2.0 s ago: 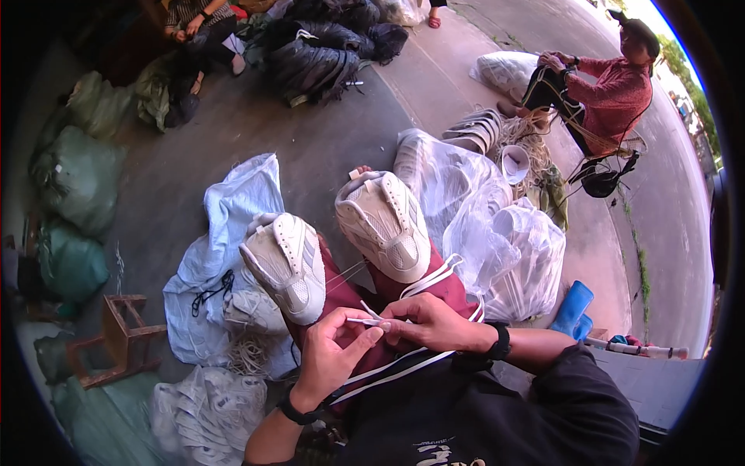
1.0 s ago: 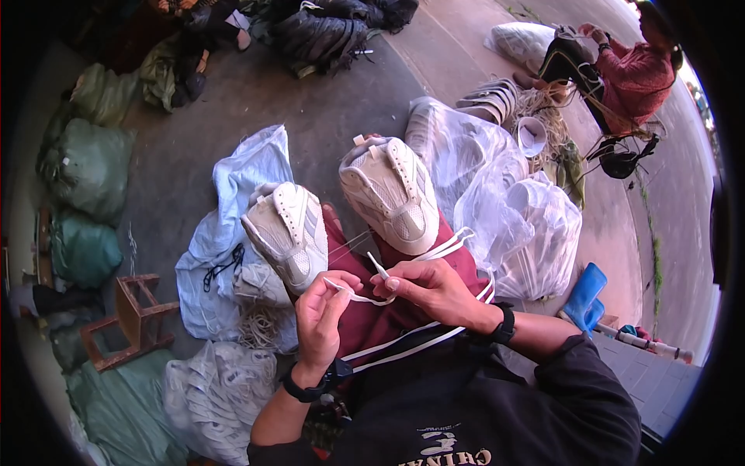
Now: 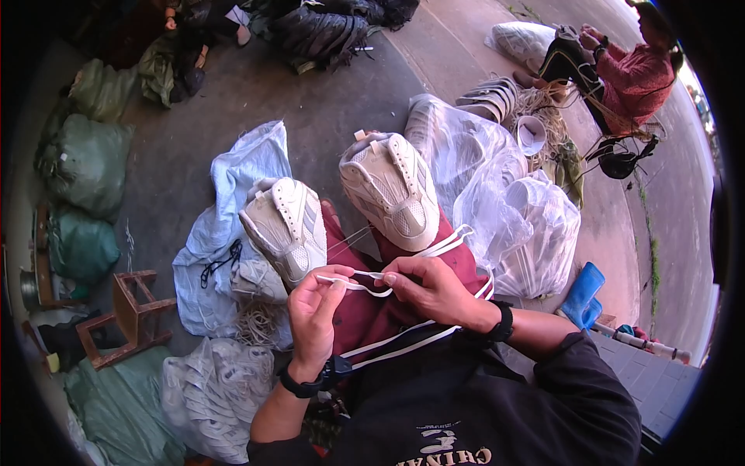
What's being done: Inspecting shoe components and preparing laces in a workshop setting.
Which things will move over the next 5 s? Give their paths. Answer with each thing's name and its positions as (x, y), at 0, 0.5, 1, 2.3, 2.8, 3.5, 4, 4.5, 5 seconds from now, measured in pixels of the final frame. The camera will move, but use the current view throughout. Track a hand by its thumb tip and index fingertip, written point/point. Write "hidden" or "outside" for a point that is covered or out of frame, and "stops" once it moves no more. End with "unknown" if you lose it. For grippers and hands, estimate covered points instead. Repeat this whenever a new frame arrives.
white shoelace: (377, 292) (363, 285) (352, 317) (330, 318) (338, 317) (370, 295) (385, 280) (405, 281) (382, 313)
white sneaker upper: (391, 190) (391, 190) (391, 190) (391, 190) (391, 190) (386, 196) (398, 198) (393, 192) (363, 215)
left hand: (345, 278)/(351, 271) (349, 287)/(354, 280) (336, 291)/(343, 288) (239, 282)/(245, 276) (275, 258)/(275, 257) (319, 256)/(310, 253) (324, 241)/(317, 239) (327, 251)/(319, 250) (308, 291)/(299, 290)
right hand: (391, 276)/(386, 286) (384, 275)/(373, 286) (366, 314)/(368, 328) (339, 263)/(346, 274) (318, 244)/(325, 249) (394, 172)/(396, 170) (407, 180)/(409, 178) (393, 181)/(396, 173) (349, 208)/(353, 201)

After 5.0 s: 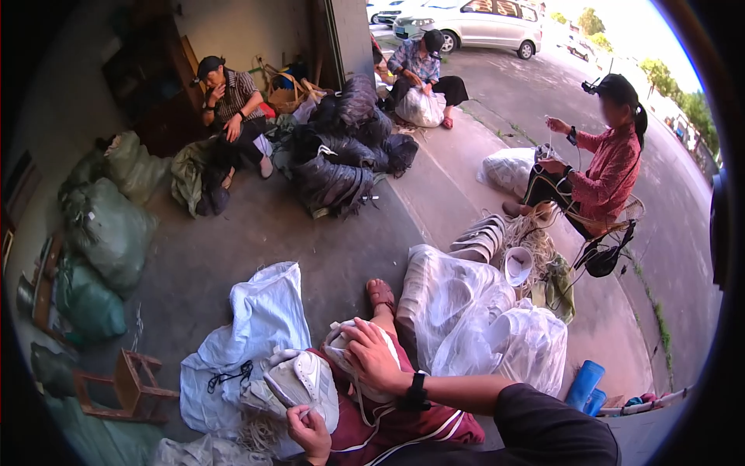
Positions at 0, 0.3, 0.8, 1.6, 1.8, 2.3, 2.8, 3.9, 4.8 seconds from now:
white shoelace: (375, 426) (375, 432) (381, 431) (369, 418) (367, 416) (377, 417) (392, 430) (374, 450) (390, 443)
white sneaker upper: (361, 358) (365, 366) (383, 359) (370, 347) (373, 350) (380, 356) (391, 359) (386, 376) (404, 371)
left hand: (317, 409)/(310, 408) (317, 409)/(311, 406) (325, 407)/(317, 404) (313, 388)/(307, 387) (318, 389)/(310, 385) (324, 391)/(316, 388) (332, 408)/(324, 405) (326, 417)/(317, 414) (339, 408)/(330, 405)
right hand: (350, 353)/(353, 348) (357, 363)/(358, 354) (378, 346)/(381, 338) (366, 336)/(370, 330) (372, 337)/(375, 333) (381, 342)/(383, 340) (392, 340)/(394, 340) (381, 357)/(385, 356) (399, 351)/(402, 350)

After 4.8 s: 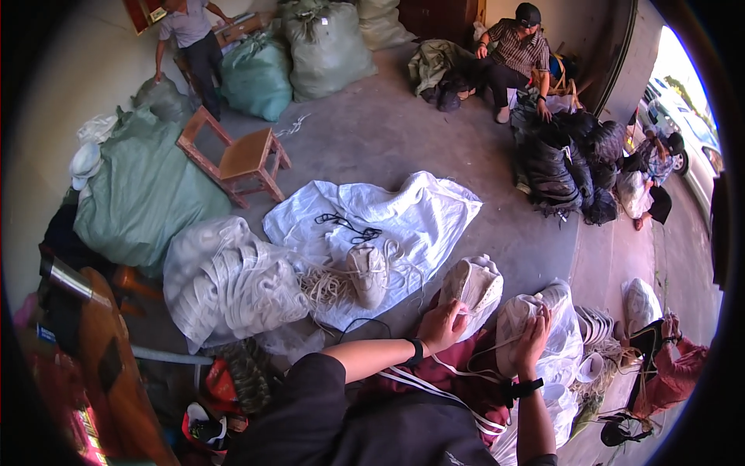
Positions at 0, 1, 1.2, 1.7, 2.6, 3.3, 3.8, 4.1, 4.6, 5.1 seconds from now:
white shoelace: (460, 374) (486, 366) (496, 358) (506, 346) (491, 340) (479, 339) (487, 340) (492, 340) (497, 343) (504, 345)
white sneaker upper: (521, 333) (536, 329) (541, 323) (543, 312) (533, 303) (523, 300) (530, 302) (535, 302) (544, 307) (547, 309)
left hand: (468, 315)/(467, 307) (472, 310)/(473, 301) (480, 305)/(481, 297) (482, 292)/(481, 286) (467, 288)/(460, 284) (456, 289)/(450, 285) (464, 289)/(455, 284) (466, 288)/(459, 281) (468, 289)/(465, 281) (478, 290)/(475, 280)
right hand: (537, 316)/(536, 318) (552, 317)/(549, 320) (556, 315)/(554, 318) (551, 307)/(552, 309) (540, 298)/(541, 299) (529, 294)/(532, 294) (536, 297)/(538, 295) (541, 297)/(542, 296) (550, 300)/(549, 301) (553, 302)/(552, 303)

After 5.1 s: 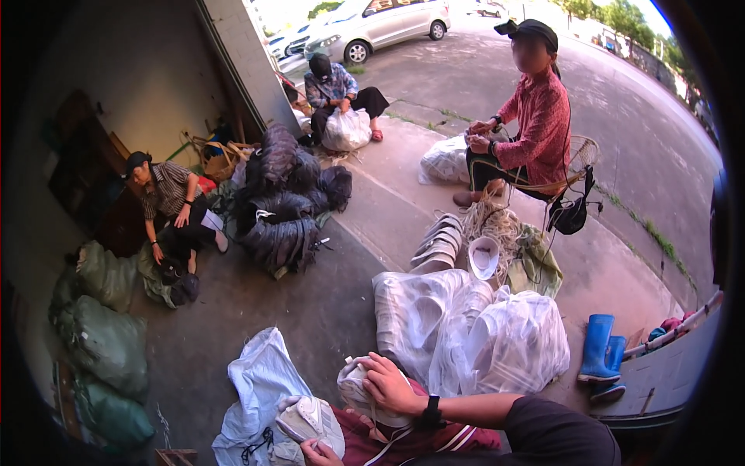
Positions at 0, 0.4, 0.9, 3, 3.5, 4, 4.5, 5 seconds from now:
white shoelace: (388, 443) (392, 444) (390, 445) (382, 455) (378, 457) outside outside outside
white sneaker upper: (372, 389) (375, 389) (373, 392) (368, 404) stops
left hand: (325, 443)/(317, 439) (327, 443)/(317, 439) (325, 444)/(317, 441) (323, 452)/(319, 451) (325, 452)/(319, 450) (326, 452)/(320, 450) (311, 458)/(311, 451) (300, 465)/(312, 459)
right hand: (368, 382)/(370, 378) (370, 382)/(372, 378) (368, 383)/(369, 377) (362, 396)/(366, 391) (364, 390)/(366, 387) (336, 442)/(344, 447) (332, 456)/(339, 459) (332, 458)/(340, 460)

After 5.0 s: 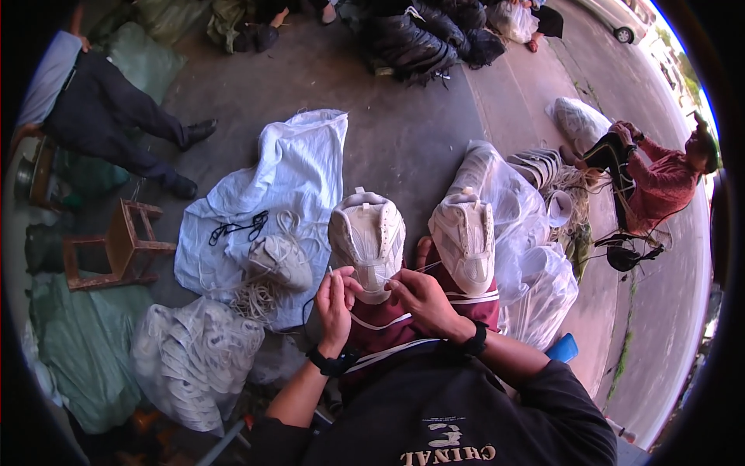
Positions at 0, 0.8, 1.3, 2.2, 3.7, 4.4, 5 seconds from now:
white shoelace: (382, 325) (383, 315) (384, 314) (360, 293) (356, 303) (380, 310) (379, 309)
left hand: (338, 272)/(355, 270) (337, 240)/(347, 245) (356, 249)/(350, 253) (361, 222)/(343, 228) (343, 255)/(359, 245) (366, 256)/(352, 262) (368, 255)/(350, 261)
right hand: (396, 282)/(395, 288) (388, 265)/(393, 267) (386, 274)/(391, 275) (381, 296)/(377, 289) (374, 304)/(369, 307) (390, 261)/(399, 265) (387, 256)/(398, 262)

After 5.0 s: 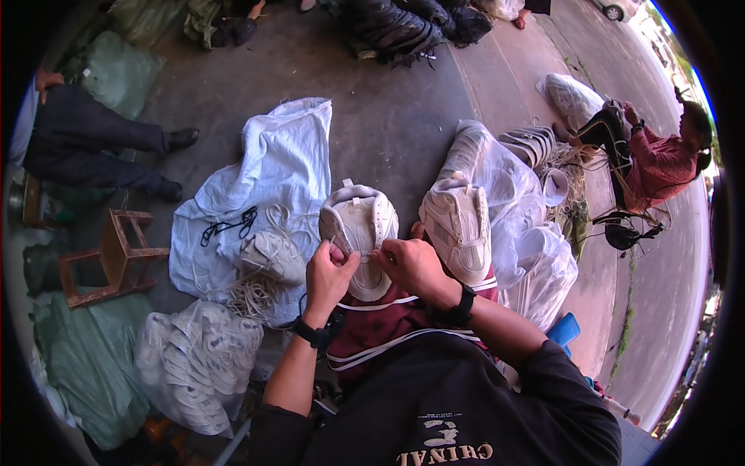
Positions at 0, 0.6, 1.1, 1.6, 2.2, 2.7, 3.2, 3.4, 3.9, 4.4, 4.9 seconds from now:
white shoelace: (375, 308) (375, 305) (376, 306) (376, 307) (377, 308) (386, 299) (383, 298) (378, 299) (377, 295) (387, 294) (390, 288)
white sneaker upper: (360, 238) (361, 236) (362, 237) (363, 238) (361, 241) (363, 230) (366, 225) (364, 228) (371, 225) (376, 225) (386, 220)
left hand: (360, 251)/(342, 259) (361, 249)/(343, 256) (361, 250)/(344, 256) (372, 259)/(349, 255) (369, 265)/(349, 260) (355, 264)/(363, 241) (358, 253)/(362, 244) (357, 250)/(359, 246) (358, 245)/(358, 242) (361, 244)/(361, 240) (356, 249)/(363, 233)
right hand: (380, 252)/(392, 257) (380, 248)/(390, 252) (373, 251)/(389, 252) (384, 256)/(392, 256) (387, 258)/(399, 252) (380, 245)/(403, 198) (373, 243)/(400, 195) (370, 243)/(397, 195) (373, 238)/(400, 194) (375, 234)/(400, 196) (384, 231)/(405, 194)

